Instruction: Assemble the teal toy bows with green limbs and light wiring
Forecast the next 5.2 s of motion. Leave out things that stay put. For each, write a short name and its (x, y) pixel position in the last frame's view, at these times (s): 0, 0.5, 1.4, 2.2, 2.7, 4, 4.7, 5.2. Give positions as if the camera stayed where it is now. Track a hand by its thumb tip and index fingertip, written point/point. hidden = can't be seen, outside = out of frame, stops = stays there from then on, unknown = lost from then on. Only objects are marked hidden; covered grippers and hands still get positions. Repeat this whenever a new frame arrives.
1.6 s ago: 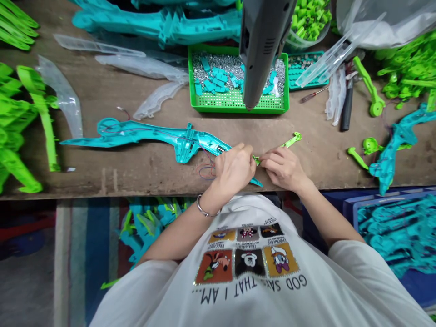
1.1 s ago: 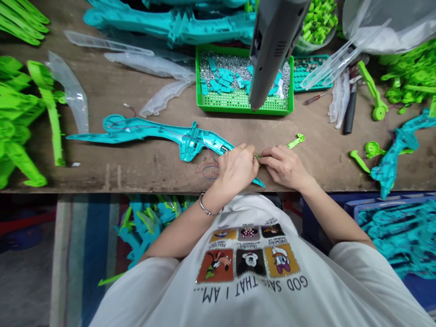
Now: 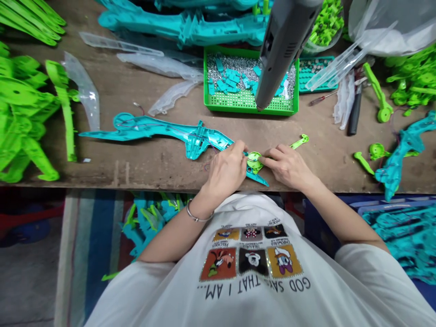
green limb base half: (289, 148) (289, 146) (282, 151) (284, 149) (277, 155) stops
translucent blade insert: (341, 102) (341, 102) (341, 102) (341, 102) (346, 94) (303, 159) (278, 163) (281, 162)
left hand: (242, 157)/(246, 154) (240, 152)/(241, 155) (230, 147)/(233, 149) (234, 146)/(235, 141) (238, 139)/(239, 135) (237, 173)/(250, 154) (245, 168)/(260, 153) (254, 173)/(262, 153)
right hand: (268, 162)/(260, 162) (270, 163)/(259, 161) (255, 167)/(241, 158) (250, 166)/(239, 159) (336, 117)/(342, 110) (302, 158)/(309, 152) (281, 164)/(285, 160) (277, 163)/(285, 162)

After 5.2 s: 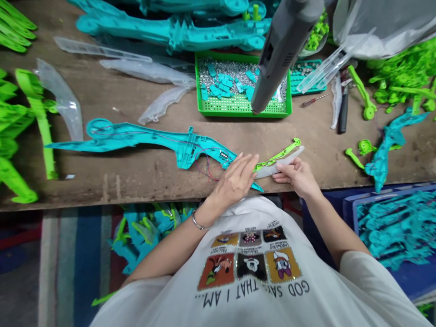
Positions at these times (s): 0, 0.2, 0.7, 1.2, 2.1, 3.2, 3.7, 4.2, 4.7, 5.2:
green limb base half: (275, 158) (278, 158) (277, 158) (277, 157) (284, 159) hidden hidden hidden hidden hidden
left hand: (254, 176)/(261, 156) (262, 184)/(265, 161) (259, 177)/(266, 166) (257, 176)/(265, 164) (279, 175)/(285, 147) (263, 171)/(267, 157) (265, 174)/(270, 158) (268, 176)/(272, 157) (268, 179)/(266, 151) (259, 173)/(252, 168)
right hand: (276, 165)/(283, 163) (276, 165)/(282, 165) (292, 143)/(296, 154) (326, 132)/(323, 135) unknown

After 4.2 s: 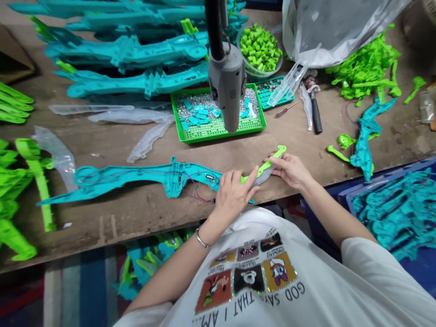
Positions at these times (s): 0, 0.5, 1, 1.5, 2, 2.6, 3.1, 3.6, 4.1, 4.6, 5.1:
translucent blade insert: (264, 175) (270, 168) (264, 174) (263, 175) (261, 175) (263, 172) (272, 159) (266, 162) (252, 166) stops
green limb cover half: (264, 166) (267, 163) (263, 167) (260, 167) (262, 165) (262, 164) (267, 157) (263, 157) (249, 161) (244, 165) (244, 165)
left hand: (257, 188)/(257, 168) (257, 190)/(250, 164) (245, 187)/(240, 183) (243, 185)/(241, 182) (267, 173)/(257, 177) (238, 186)/(236, 179) (239, 181)/(240, 175) (238, 176)/(237, 172) (227, 172)/(229, 170) (232, 187)/(224, 167) (236, 186)/(226, 165)
right hand: (270, 158)/(272, 156) (257, 168)/(260, 165) (255, 171)/(259, 165) (284, 141)/(278, 143) (278, 142)/(277, 142) (269, 147)/(273, 143) (247, 170)/(253, 163) (236, 186)/(242, 177) (244, 185)/(246, 186) (213, 117)/(224, 82) (206, 96)/(218, 92)

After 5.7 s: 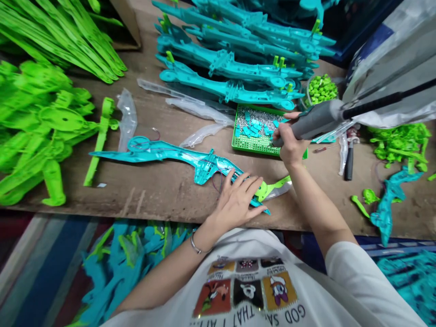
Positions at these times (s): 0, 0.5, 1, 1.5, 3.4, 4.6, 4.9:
gray electric screwdriver: (315, 121) (325, 198) (324, 188) (323, 174) (332, 166) (383, 159) (369, 157)
left hand: (267, 207)/(263, 180) (266, 212)/(264, 180) (266, 212)/(264, 181) (267, 211)/(263, 179) (273, 212)/(271, 182) stops
right hand: (281, 120)/(287, 119) (280, 192)/(276, 201) unknown

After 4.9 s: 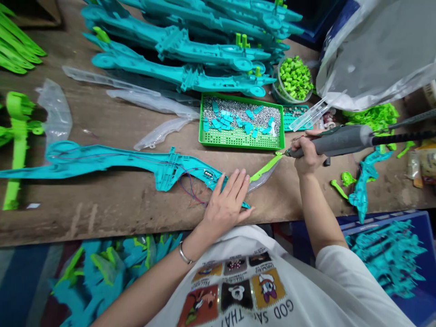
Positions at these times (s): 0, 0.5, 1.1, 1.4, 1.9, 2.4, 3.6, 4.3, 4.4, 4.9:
teal toy bow body: (168, 168) (168, 168) (167, 170) (192, 178) (254, 184) (253, 186) (253, 192) (250, 189) stops
translucent blade insert: (263, 178) (263, 178) (263, 178) (273, 184) (318, 170) hidden (315, 182) stops
green limb cover half: (264, 169) (264, 169) (264, 169) (268, 181) (314, 168) (312, 176) stops
gray electric screwdriver: (336, 142) (319, 133) (277, 129) (252, 126) stops
thin red and blue light wiring: (192, 189) (192, 189) (192, 189) (192, 189) (192, 189) (271, 204) (270, 199) (264, 199) (262, 196) (264, 192)
left hand: (252, 205)/(251, 176) (255, 207)/(250, 177) (149, 186)/(159, 164) (180, 197)/(191, 184) (216, 212)/(225, 202) (184, 195)/(183, 197) (227, 195)/(226, 182) (244, 202)/(242, 190) (251, 206)/(248, 191) (242, 194)/(243, 194)
right hand: (304, 137)/(308, 134) (290, 139)/(293, 131) (259, 148)/(283, 122) (254, 185)/(263, 168) (291, 181)/(291, 176) (281, 171)/(280, 168) (227, 182)/(222, 181) (270, 205)/(253, 197) (261, 203)/(246, 197) (263, 202)/(259, 179)

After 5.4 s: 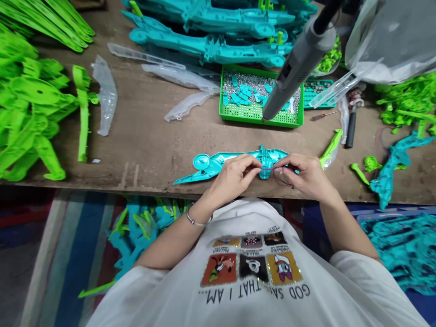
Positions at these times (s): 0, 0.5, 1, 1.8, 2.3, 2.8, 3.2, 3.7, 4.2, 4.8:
left hand: (260, 170)/(262, 168) (251, 169)/(249, 168) (255, 169)/(248, 166) (265, 160)/(264, 163) (264, 160)/(264, 164) (264, 160)/(266, 162) (264, 161)/(266, 166) (263, 161)/(263, 168) (263, 162)/(263, 168) (260, 164)/(261, 173)
right hand: (282, 168)/(276, 169) (286, 159)/(279, 161) (280, 160)/(279, 160) (286, 163)/(283, 163) (285, 162)/(282, 162) (285, 161)/(280, 161) (281, 161)/(279, 161) (285, 161)/(284, 163) (284, 161)/(283, 164) (274, 163)/(273, 165)

